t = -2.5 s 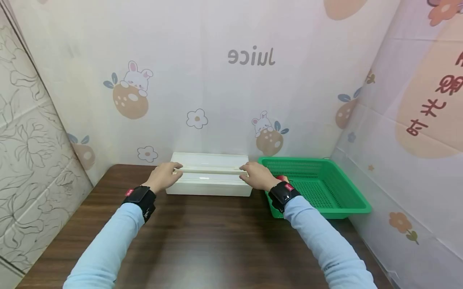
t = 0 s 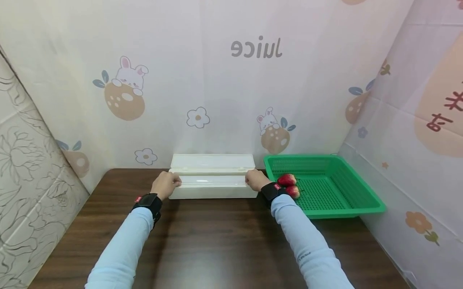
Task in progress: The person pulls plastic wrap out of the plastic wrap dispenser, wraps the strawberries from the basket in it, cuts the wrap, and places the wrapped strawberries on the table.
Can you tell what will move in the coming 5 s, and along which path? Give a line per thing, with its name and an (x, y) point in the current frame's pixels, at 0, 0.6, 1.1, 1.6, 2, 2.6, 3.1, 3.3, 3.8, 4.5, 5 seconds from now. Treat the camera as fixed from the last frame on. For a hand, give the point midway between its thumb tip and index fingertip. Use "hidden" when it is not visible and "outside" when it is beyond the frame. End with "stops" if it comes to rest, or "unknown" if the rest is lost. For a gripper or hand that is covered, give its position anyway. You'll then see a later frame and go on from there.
left hand: (184, 184) (185, 183) (185, 182) (185, 181) (184, 179) (184, 177) (184, 175) (184, 175) stops

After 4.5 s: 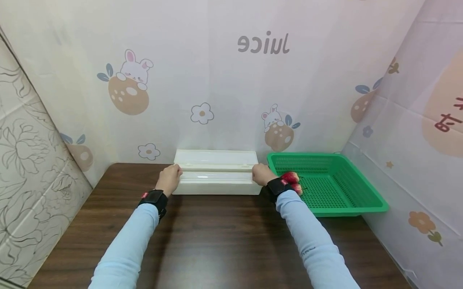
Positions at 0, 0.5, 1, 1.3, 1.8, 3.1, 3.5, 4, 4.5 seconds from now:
clear plastic wrap sheet: (216, 177) (216, 177) (216, 177) (216, 177) (217, 176) (217, 170) (218, 168) (217, 165) (218, 163)
left hand: (187, 173) (188, 175) (188, 176) (188, 173) (188, 172) (184, 159) (183, 155) (181, 150) (181, 144)
right hand: (263, 179) (261, 177) (261, 176) (260, 177) (260, 176) (262, 162) (264, 157) (266, 153) (270, 148)

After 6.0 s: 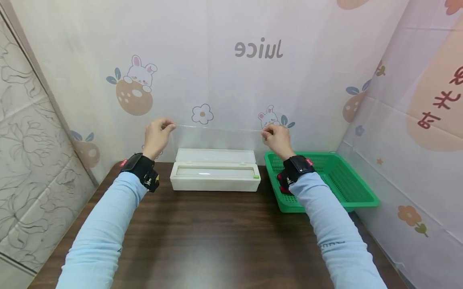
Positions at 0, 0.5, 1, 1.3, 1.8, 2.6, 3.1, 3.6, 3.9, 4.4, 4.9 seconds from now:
clear plastic wrap sheet: (216, 150) (215, 153) (216, 170) (217, 183) (216, 209) (216, 214) (215, 213) stops
left hand: (180, 125) (175, 133) (171, 168) (170, 193) (175, 238) (177, 249) (174, 247) (173, 249) (172, 248) (171, 252) (169, 253)
right hand: (270, 132) (271, 139) (276, 166) (278, 190) (276, 226) (270, 240) (266, 242) (262, 248) (261, 246) (259, 250) (260, 252)

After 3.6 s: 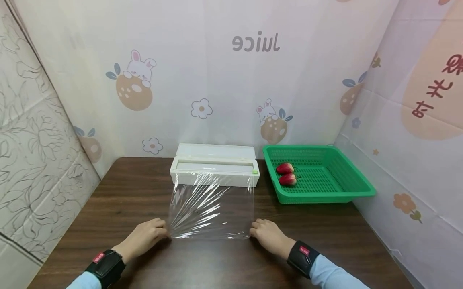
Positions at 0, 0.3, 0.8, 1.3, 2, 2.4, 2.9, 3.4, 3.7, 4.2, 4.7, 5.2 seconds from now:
red strawberry: (288, 180) (288, 180) (288, 180) (288, 180) (288, 180) (288, 180) (288, 180) (288, 180) (288, 180) (286, 178) (286, 177) (287, 165)
left hand: (174, 240) (173, 238) (172, 242) (170, 244) (167, 246) (177, 245) (200, 247) (204, 245) (204, 244) stops
right hand: (260, 238) (260, 236) (258, 240) (259, 242) (260, 243) (259, 242) (265, 221) (296, 170) (301, 176) (297, 181) (298, 182) (297, 171)

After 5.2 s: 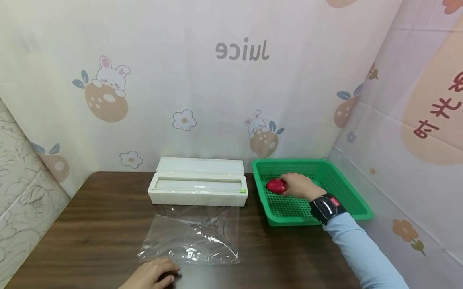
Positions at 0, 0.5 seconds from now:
red strawberry: (277, 186) (244, 208)
left hand: (183, 276) (188, 251)
right hand: (289, 189) (255, 208)

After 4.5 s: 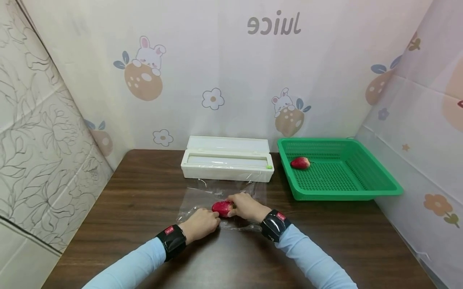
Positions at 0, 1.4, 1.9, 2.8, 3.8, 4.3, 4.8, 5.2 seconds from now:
left hand: (220, 225) (225, 213) (224, 213) (231, 213) (230, 212) stops

